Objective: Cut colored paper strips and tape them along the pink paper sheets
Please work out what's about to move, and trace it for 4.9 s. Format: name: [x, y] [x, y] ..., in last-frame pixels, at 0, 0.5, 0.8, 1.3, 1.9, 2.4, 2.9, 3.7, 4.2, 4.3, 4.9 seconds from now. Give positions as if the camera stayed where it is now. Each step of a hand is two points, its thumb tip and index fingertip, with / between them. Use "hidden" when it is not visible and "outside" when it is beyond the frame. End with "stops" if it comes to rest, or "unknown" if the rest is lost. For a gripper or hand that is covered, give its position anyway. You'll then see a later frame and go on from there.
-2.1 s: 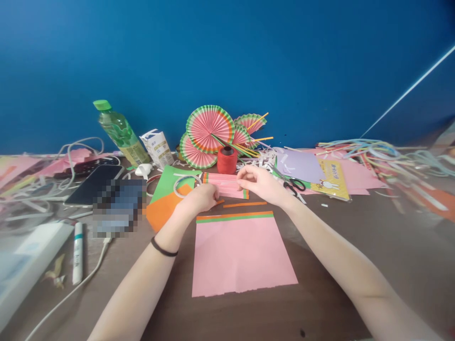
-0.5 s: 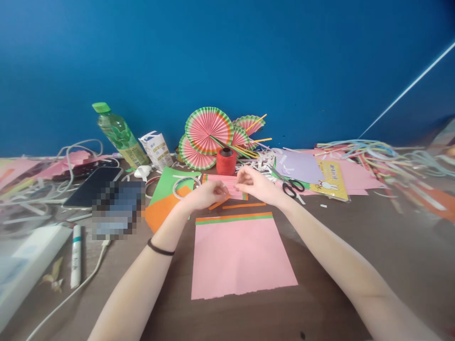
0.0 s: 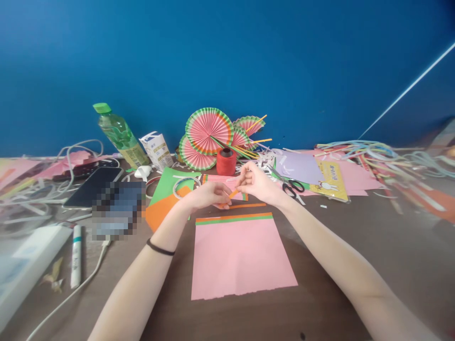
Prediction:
left hand: [232, 201]/[232, 198] [231, 200]/[232, 202] [235, 203]/[237, 207] [236, 203]/[238, 206] [237, 202]/[238, 205] [238, 200]/[238, 205] [237, 199]/[238, 203] stops
right hand: [237, 191]/[242, 176] [238, 195]/[240, 195] [236, 203]/[240, 199] [234, 202]/[237, 196] [233, 201]/[237, 195] [234, 200]/[238, 194] [234, 199]/[239, 193] [236, 188]/[242, 189] [235, 188]/[241, 189] [235, 189]/[241, 189] [236, 189]/[231, 179]

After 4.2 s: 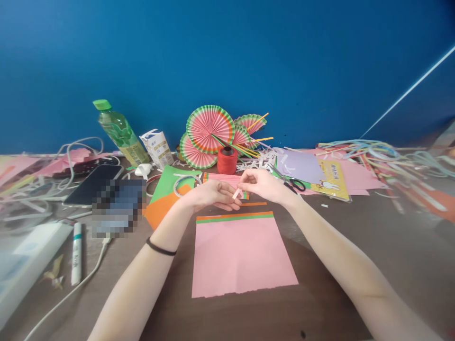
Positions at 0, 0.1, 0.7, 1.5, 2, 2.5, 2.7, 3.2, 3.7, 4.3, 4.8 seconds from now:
white tape roll: [186, 187] [186, 187] [186, 187] [186, 187] [186, 187] [186, 187] [187, 187] [191, 177] [224, 173] [225, 183] [221, 181]
orange paper strip: [237, 192] [237, 192] [234, 193] [225, 201] [212, 204] stops
short white tape piece: [236, 193] [236, 193] [234, 194] [224, 201] [210, 204] [206, 207] stops
left hand: [238, 203]/[241, 199] [238, 203]/[240, 200] [234, 203]/[239, 199] [217, 205]/[219, 210] [203, 207]/[202, 209] [195, 199]/[195, 200] [182, 188]/[185, 187] [192, 182]/[191, 184] [220, 184]/[217, 183] [227, 195]/[232, 178] [222, 191]/[230, 194]
right hand: [236, 187]/[242, 187] [236, 187]/[242, 187] [237, 188]/[232, 177] [230, 200]/[229, 197] [231, 195]/[230, 196] [232, 195]/[230, 197] [232, 193]/[231, 196] [232, 189]/[229, 189] [235, 180]/[234, 161] [234, 185]/[226, 169] [238, 182]/[230, 173]

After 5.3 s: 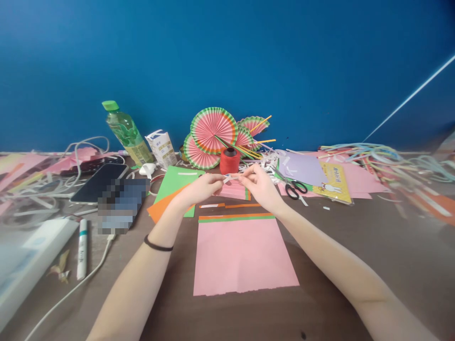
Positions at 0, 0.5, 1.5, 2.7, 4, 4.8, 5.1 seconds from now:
white tape roll: [223, 181] [219, 180] [200, 186] [188, 195] stops
orange paper strip: [213, 206] [213, 206] [213, 206] [218, 204] [231, 202] stops
short white tape piece: [209, 206] [209, 206] [209, 206] hidden [228, 207] stops
left hand: [223, 184]/[230, 187] [218, 180]/[226, 184] [202, 175]/[199, 185] [213, 205]/[219, 203] [234, 193]/[235, 195] stops
right hand: [239, 177]/[246, 177] [237, 180]/[245, 183] [239, 178]/[245, 182] [238, 180]/[245, 179] [236, 186]/[246, 172] stops

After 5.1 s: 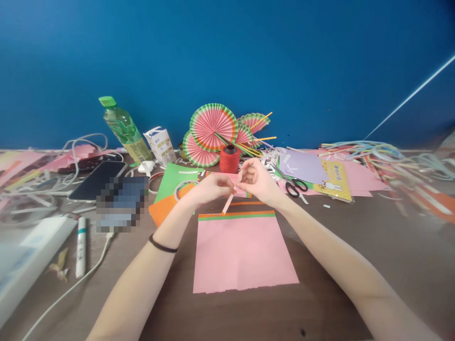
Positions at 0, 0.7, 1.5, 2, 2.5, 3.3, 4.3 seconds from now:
orange paper strip: [230, 200] [230, 200] [227, 198] [224, 196] [224, 183] [223, 184] [228, 194]
orange paper strip: [246, 203] [246, 203] [246, 203] [246, 203] [236, 204] [240, 207] [242, 194]
white tape piece: [238, 180] [238, 180] [237, 181] [237, 179] [229, 181] [228, 183] hidden
left hand: [233, 191]/[235, 194] [233, 191]/[235, 194] [234, 187]/[234, 191] [235, 184]/[234, 192] [218, 189]/[218, 191] [216, 189]/[216, 192] [229, 196]/[231, 201]
right hand: [236, 186]/[244, 170] [236, 185]/[244, 170] [238, 179]/[247, 168] [239, 176]/[246, 167] [236, 197]/[233, 197] [241, 207]/[240, 207] [241, 196]/[240, 197]

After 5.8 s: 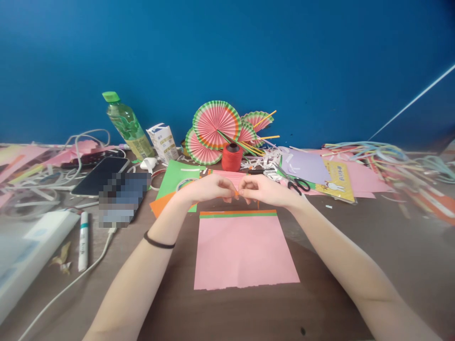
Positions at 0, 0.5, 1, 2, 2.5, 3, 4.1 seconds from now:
orange paper strip: [232, 190] [233, 190] [232, 189] [232, 191] [232, 192] [226, 195] [221, 195]
right hand: [240, 194]/[241, 196] [239, 193]/[241, 196] [245, 188]/[249, 188] [248, 186]/[244, 189] [248, 186]/[249, 192] [246, 189]/[252, 197] [245, 193]/[243, 197]

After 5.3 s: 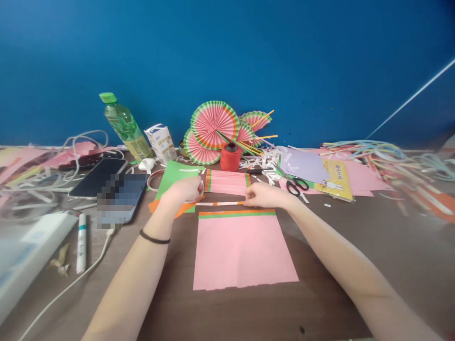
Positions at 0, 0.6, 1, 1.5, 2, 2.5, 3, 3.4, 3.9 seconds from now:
white tape roll: hidden [216, 181] [219, 189] [222, 187] [225, 184] [224, 183] [218, 181] [197, 181] [190, 190]
orange paper strip: [217, 204] [217, 203] [217, 203] [217, 203] [217, 203] [217, 203] [217, 203] [217, 203] [230, 203]
white tape piece: hidden hidden hidden hidden hidden hidden [234, 172] [249, 195] [253, 191]
left hand: [197, 199]/[198, 197] [224, 181]/[227, 181] [234, 182]/[238, 182] [231, 192]/[241, 180] [229, 186]/[237, 190] [228, 185]/[241, 183] [222, 180]/[230, 185] [207, 187]/[203, 191] [231, 195]/[233, 195]
right hand: [246, 205]/[252, 206] [240, 181]/[230, 179] [238, 182]/[226, 175] [235, 184]/[232, 184] [239, 180]/[239, 182] [241, 180]/[242, 183] [244, 175]/[246, 177] [256, 193]/[254, 193] [258, 195]/[256, 191]

